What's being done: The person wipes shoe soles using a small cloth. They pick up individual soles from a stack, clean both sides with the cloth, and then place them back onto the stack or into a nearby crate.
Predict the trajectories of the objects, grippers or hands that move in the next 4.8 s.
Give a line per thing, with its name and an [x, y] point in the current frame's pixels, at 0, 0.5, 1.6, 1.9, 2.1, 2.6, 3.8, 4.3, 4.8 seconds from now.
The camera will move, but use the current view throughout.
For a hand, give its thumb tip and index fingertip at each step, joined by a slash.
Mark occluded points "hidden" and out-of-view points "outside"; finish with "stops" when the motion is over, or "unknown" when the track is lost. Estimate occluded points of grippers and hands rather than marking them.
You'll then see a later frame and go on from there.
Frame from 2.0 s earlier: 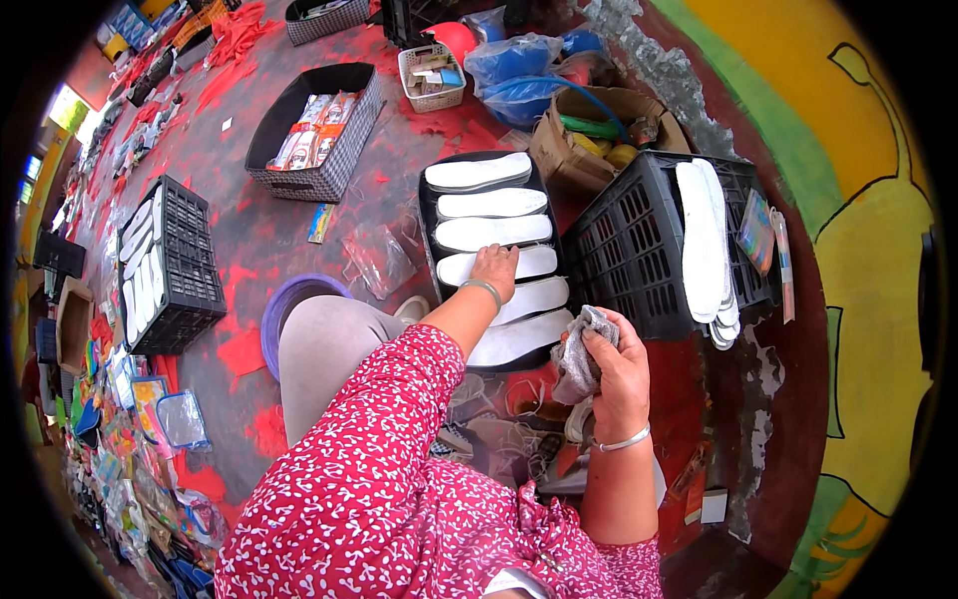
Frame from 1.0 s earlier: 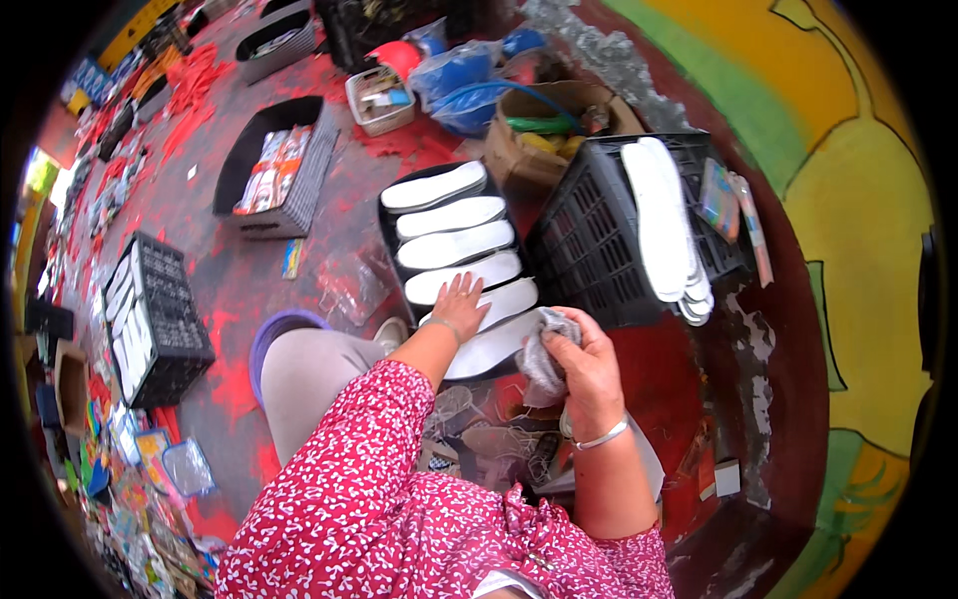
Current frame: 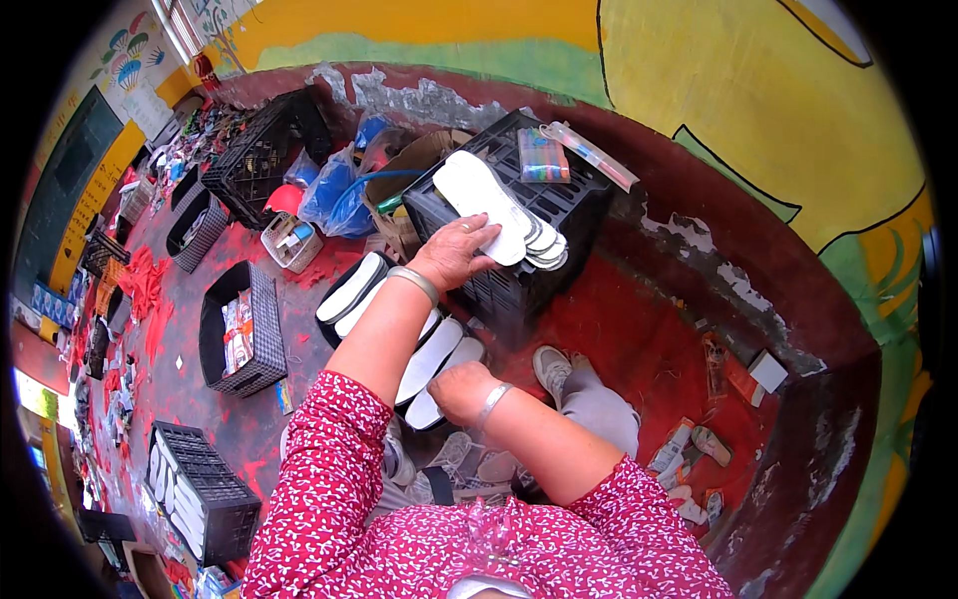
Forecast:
small grey cloth: hidden hidden hidden [537, 248] [564, 247] [570, 254] [585, 261] [585, 265] [573, 272]
white insole with beige woven back: [481, 207] [424, 171] [399, 331] [400, 326] [395, 322] [401, 321] [407, 325] [411, 324] [493, 257]
white insole with floral back: hidden [492, 200] [485, 192] [500, 181] [511, 173] [507, 187] [522, 175] [528, 173] [527, 193]
insole with grey-green stitched back: hidden hidden hidden [478, 202] [478, 202] [496, 212] [508, 186] [516, 187] hidden
left hand: [490, 260]/[496, 226] [417, 180]/[423, 169] [373, 303]/[388, 288] [373, 300]/[388, 280] [375, 298]/[388, 276] [378, 297]/[390, 276] [386, 299]/[402, 284] [392, 297]/[409, 282] [474, 218]/[489, 212]
right hand: [448, 404]/[446, 395] [449, 402]/[445, 400] [516, 233]/[527, 232] [541, 200]/[543, 197] [569, 195]/[568, 190] [565, 209]/[566, 203] [568, 205]/[567, 207] [570, 206]/[570, 206] [565, 227]/[570, 226]

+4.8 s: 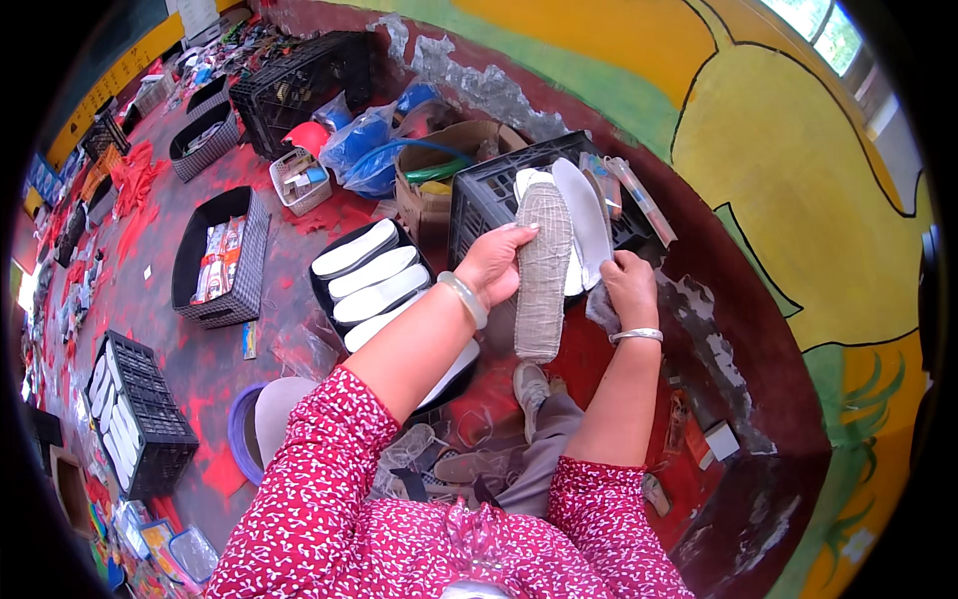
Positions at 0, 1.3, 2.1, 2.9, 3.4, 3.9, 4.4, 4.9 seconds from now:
small grey cloth: [602, 307] hidden [484, 327] [480, 340] [539, 311] [514, 321] [500, 325] [494, 320]
white insole with beige woven back: [542, 271] [426, 234] hidden hidden hidden hidden [365, 214] [384, 222]
white insole with floral back: [584, 219] [401, 242] [404, 271] [435, 269] [506, 235] [473, 252] [470, 248] [423, 258]
insole with grey-green stitched back: hidden hidden [380, 184] [411, 266] [399, 262] [411, 269] [412, 267] [443, 216]
left hand: [533, 226]/[547, 225] [385, 230]/[412, 217] [372, 230]/[394, 220] [398, 245]/[427, 233] [385, 237]/[409, 227] [371, 228]/[420, 226] [381, 237]/[408, 227] [385, 241]/[420, 230]
right hand: [610, 263]/[610, 263] [451, 316]/[447, 297] [460, 279]/[465, 270] [452, 289]/[439, 278] [527, 254]/[511, 248] [494, 269]/[478, 264] [488, 265]/[490, 269] [421, 302]/[445, 268]

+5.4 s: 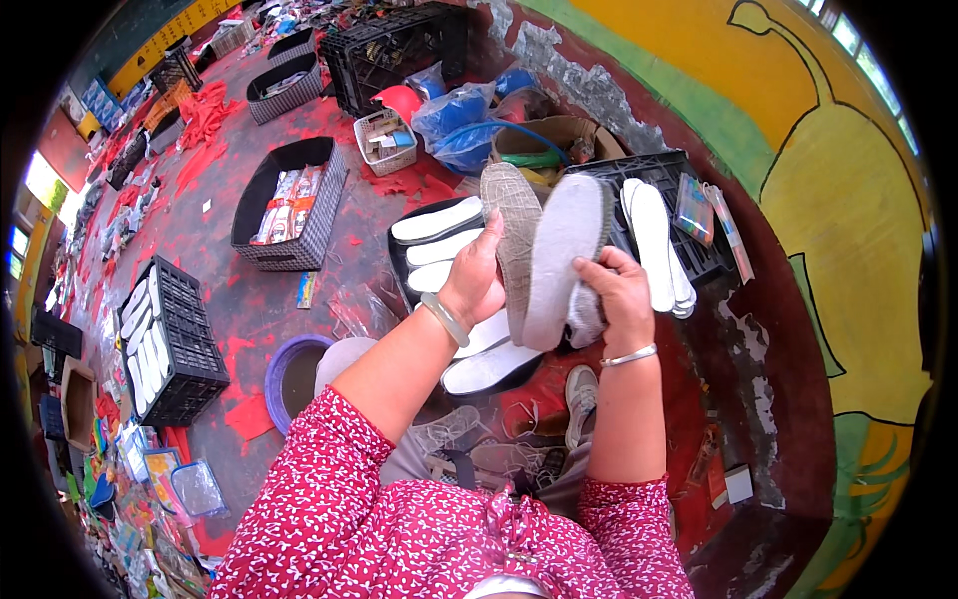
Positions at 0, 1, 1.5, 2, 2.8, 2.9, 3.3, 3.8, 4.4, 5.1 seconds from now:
small grey cloth: [585, 314] [651, 321] [633, 327] [615, 333] [556, 332] [554, 334] [544, 335] [548, 339] [540, 332] [549, 335]
white insole with beige woven back: [513, 244] [519, 252] [539, 269] hidden hidden hidden hidden hidden hidden hidden
white insole with floral back: [561, 259] [628, 267] [583, 265] [518, 254] [474, 218] [475, 220] [469, 219] [478, 217] stops
left hand: [493, 210]/[533, 213] [488, 202]/[541, 221] [526, 232]/[563, 242] [496, 205]/[535, 216] [476, 194]/[486, 188] [476, 194]/[488, 192] [469, 192]/[487, 195] [487, 199]/[509, 202] stops
right hand: [578, 261]/[583, 259] [654, 267]/[646, 259] [591, 262]/[596, 262] [596, 284]/[591, 275] [547, 277]/[546, 276] [542, 281]/[541, 281] [532, 282]/[532, 282] [536, 281]/[531, 284] [538, 279]/[536, 277] [541, 281]/[542, 286]

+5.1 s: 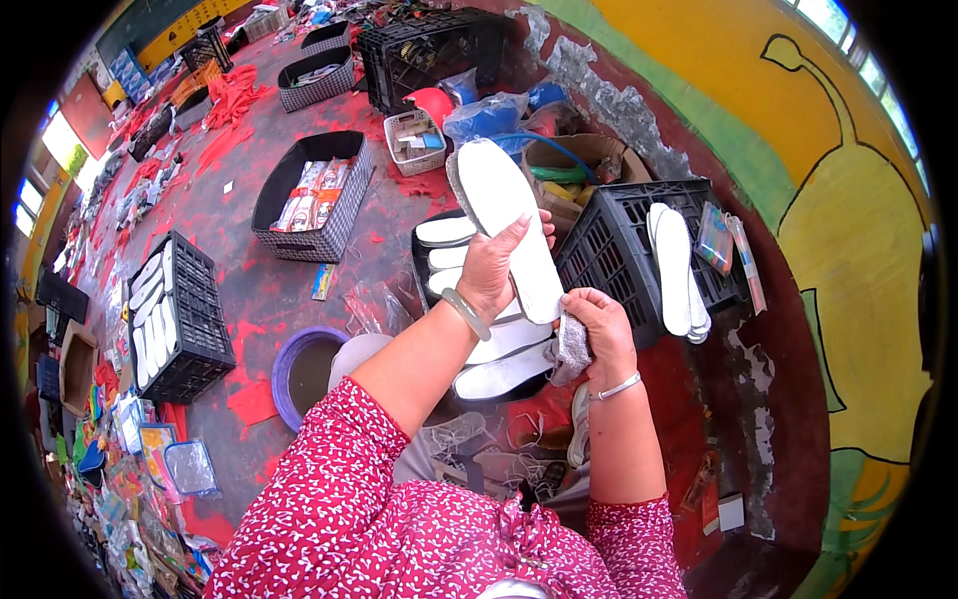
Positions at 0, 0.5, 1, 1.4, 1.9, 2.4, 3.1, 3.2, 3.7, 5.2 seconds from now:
small grey cloth: [569, 349] [568, 353] [572, 354] [590, 346] [572, 359] [571, 363] [556, 267] [559, 268] [645, 291] [599, 270]
white insole with floral back: [512, 229] [515, 232] [519, 235] [507, 231] [515, 237] [523, 243] [551, 326] [548, 331] [561, 349] [566, 329]
left hand: [528, 216]/[539, 212] [530, 218]/[543, 210] [534, 222]/[549, 213] [510, 208]/[528, 203] [522, 219]/[538, 214] [533, 225]/[541, 203] [573, 303]/[582, 265] [573, 313]/[588, 280] [569, 355]/[601, 311] [578, 339]/[599, 298]
right hand: [566, 296]/[566, 300] [561, 298]/[557, 294] [561, 304]/[558, 301] [575, 296]/[573, 284] [558, 304]/[548, 298] [554, 317]/[542, 317] [571, 303]/[569, 271] [571, 304]/[560, 280] [665, 287]/[663, 264] [604, 289]/[610, 264]

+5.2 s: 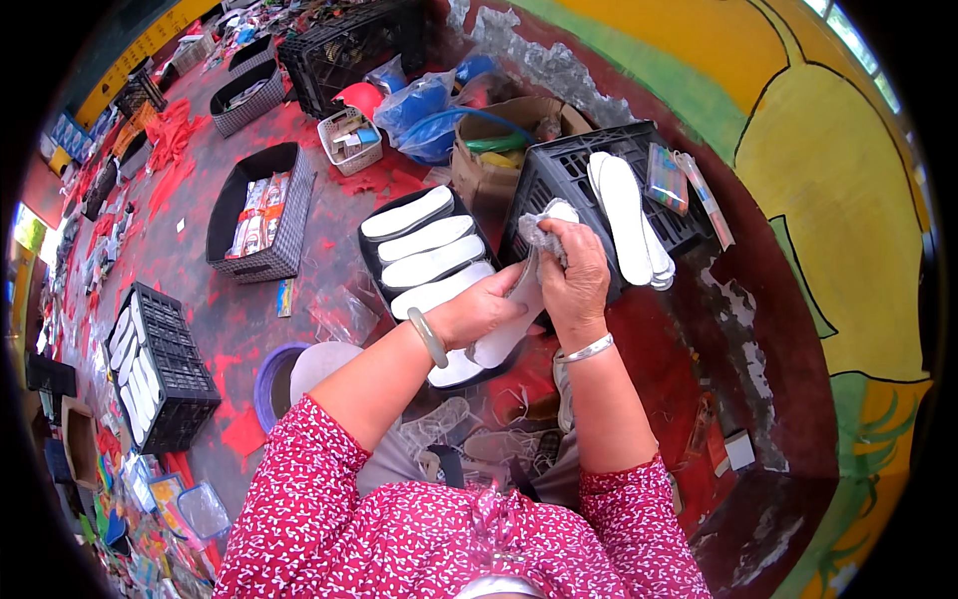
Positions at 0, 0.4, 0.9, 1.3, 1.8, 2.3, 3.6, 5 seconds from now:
small grey cloth: [539, 232] [582, 235] [513, 236] [484, 266] [447, 297] [536, 306] [485, 235] [476, 253]
white insole with floral back: [518, 299] [528, 265] [511, 268] [500, 238] [444, 217] [456, 211] [493, 243] [483, 240]
left hand: [531, 308]/[547, 261] [528, 290]/[541, 241] [488, 224]/[533, 232] [481, 222]/[517, 225] [425, 192]/[462, 179] [443, 193]/[466, 173] [467, 213]/[512, 210] [458, 210]/[503, 203]
right hand: [550, 252]/[549, 224] [576, 236]/[582, 213] [531, 257]/[522, 224] [499, 278]/[487, 253] [474, 317]/[454, 294] [523, 263]/[517, 265] [495, 281]/[478, 260] [491, 282]/[478, 259]

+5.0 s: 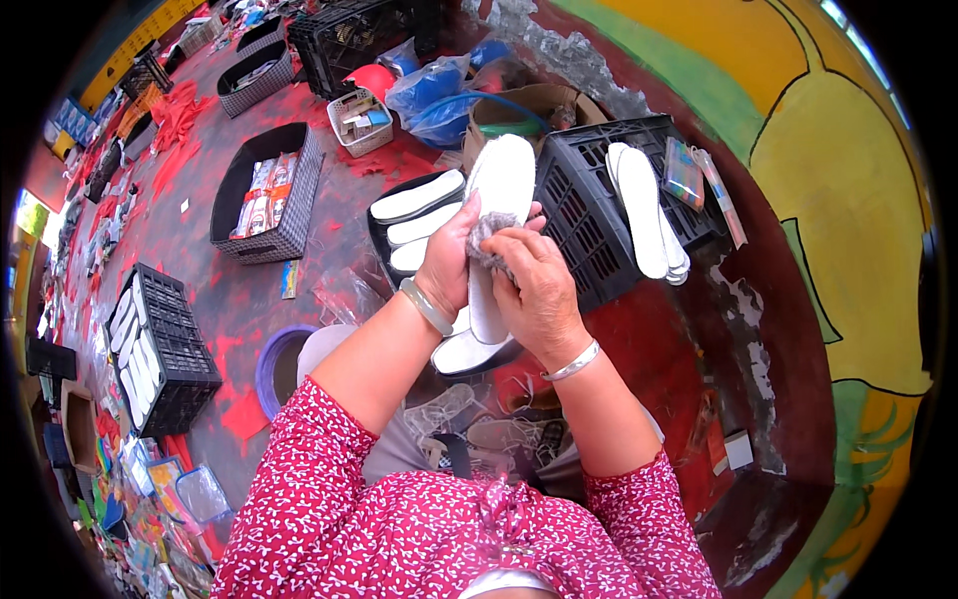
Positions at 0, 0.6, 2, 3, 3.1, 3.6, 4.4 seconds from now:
small grey cloth: [491, 238] [576, 270] [566, 223] [511, 223] [558, 204] [627, 264] [607, 283]
white insole with floral back: [497, 225] [480, 208] [469, 208] [515, 287] [515, 289] [517, 265] [531, 288]
left hand: [472, 193]/[518, 187] [458, 170]/[503, 162] [455, 174]/[481, 162] [536, 264]/[546, 228] [543, 289]/[559, 243] [527, 264]/[544, 215] [544, 296]/[565, 254]
right hand: [506, 268]/[493, 244] [605, 271]/[592, 233] [581, 237]/[582, 208] [530, 257]/[514, 238] [572, 238]/[562, 210] [651, 220]/[635, 216] [609, 233]/[609, 230]

